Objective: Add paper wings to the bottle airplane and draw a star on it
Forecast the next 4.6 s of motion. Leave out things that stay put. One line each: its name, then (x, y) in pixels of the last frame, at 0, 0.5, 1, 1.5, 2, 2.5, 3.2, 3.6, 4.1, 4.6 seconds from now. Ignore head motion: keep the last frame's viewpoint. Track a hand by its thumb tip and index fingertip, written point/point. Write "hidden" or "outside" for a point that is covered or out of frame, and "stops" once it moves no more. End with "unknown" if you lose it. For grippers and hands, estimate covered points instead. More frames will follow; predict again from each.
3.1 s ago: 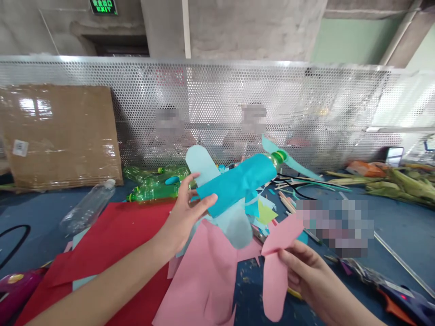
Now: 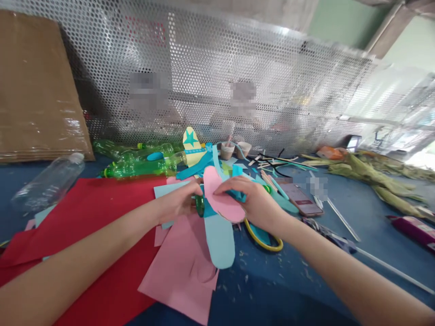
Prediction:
blue paper-wrapped bottle airplane: (228, 197) (205, 189) (205, 180) stops
rounded pink paper wing: (221, 197) (192, 177) (192, 174) (193, 173) (191, 170) (189, 170) (189, 169) stops
dark blue hot glue gun: (340, 242) (340, 242) (340, 242) (340, 242) (339, 241) (341, 238) (325, 226) (204, 192) (199, 196) (201, 191)
left hand: (205, 195)/(214, 184) (189, 185)/(192, 170) (190, 186)/(189, 185) (191, 182)/(183, 184) (191, 178)/(186, 174) (191, 179)/(187, 176) (191, 181)/(187, 183) (191, 182)/(182, 187) (189, 183)/(186, 186) (189, 182)/(186, 186)
right hand: (224, 201)/(215, 199) (199, 187)/(192, 187) (192, 185)/(191, 182) (258, 199)/(260, 200) (327, 232)/(350, 249) (331, 240)/(344, 260) (279, 226)/(271, 220) (207, 203)/(213, 208) (204, 205)/(210, 211) (205, 202)/(211, 207)

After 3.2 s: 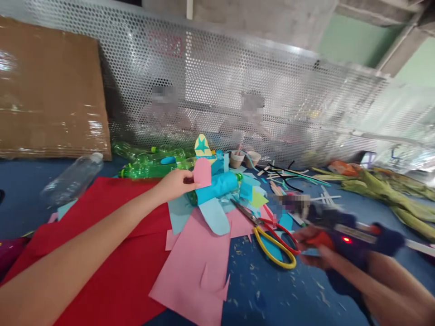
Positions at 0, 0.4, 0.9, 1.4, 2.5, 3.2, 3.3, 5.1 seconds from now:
dark blue hot glue gun: (353, 243) (222, 198) (214, 202) (217, 197) (219, 198) (229, 193) (229, 193) (367, 249)
right hand: (298, 239)/(286, 232) (222, 209)/(225, 214) (218, 211)/(222, 218) (218, 208)/(223, 214) (219, 209)/(227, 217) (227, 203)/(233, 210) (227, 204)/(233, 210) (346, 253)/(364, 280)

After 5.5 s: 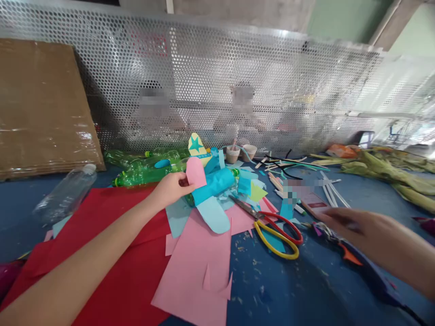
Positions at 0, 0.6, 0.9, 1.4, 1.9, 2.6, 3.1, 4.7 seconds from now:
rounded pink paper wing: (196, 173) (198, 173) (199, 174) (199, 173) (200, 177) (197, 181) (199, 172) (198, 185)
pink paper sheet: (196, 270) (196, 270) (196, 270) (196, 270) (196, 270) (196, 270) (196, 270) (220, 280)
left hand: (199, 187)/(194, 186) (198, 187)/(197, 188) (194, 185)/(196, 189) (193, 188)/(195, 188) (196, 192)/(195, 190) (198, 209)/(189, 181) (199, 190)/(187, 171) (218, 318)/(198, 295)

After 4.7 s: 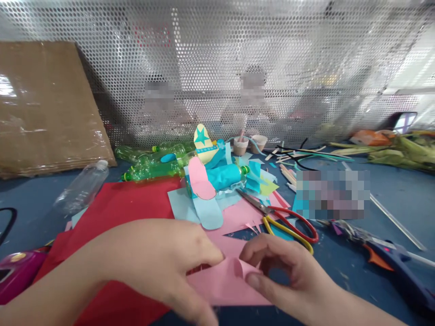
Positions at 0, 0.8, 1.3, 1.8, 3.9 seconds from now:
pink paper sheet: (223, 276) (223, 276) (234, 267) (236, 266) (229, 274)
right hand: (245, 284)/(240, 269) (246, 296)/(235, 282) (271, 296)/(260, 303) (269, 260)/(273, 261) (281, 278)/(276, 274)

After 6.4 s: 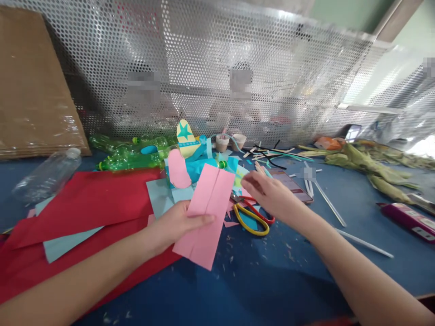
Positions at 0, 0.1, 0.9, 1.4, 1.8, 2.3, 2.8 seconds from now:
pink paper sheet: (206, 216) (205, 212) (181, 156) (166, 148) (178, 144) (186, 149) (185, 149)
red and yellow handled scissors: (246, 210) (245, 210) (255, 201) (242, 224) (242, 220) stops
left hand: (219, 216)/(220, 211) (217, 213)/(217, 211) (188, 149)/(189, 146) (174, 143)/(176, 137) (192, 146)/(189, 139) (204, 161)/(203, 153) (205, 161)/(204, 153)
right hand: (241, 189)/(244, 191) (246, 206)/(253, 205) (267, 195)/(242, 216) (279, 216)/(238, 255) (276, 208)/(231, 251) (295, 212)/(230, 255) (298, 222)/(235, 259)

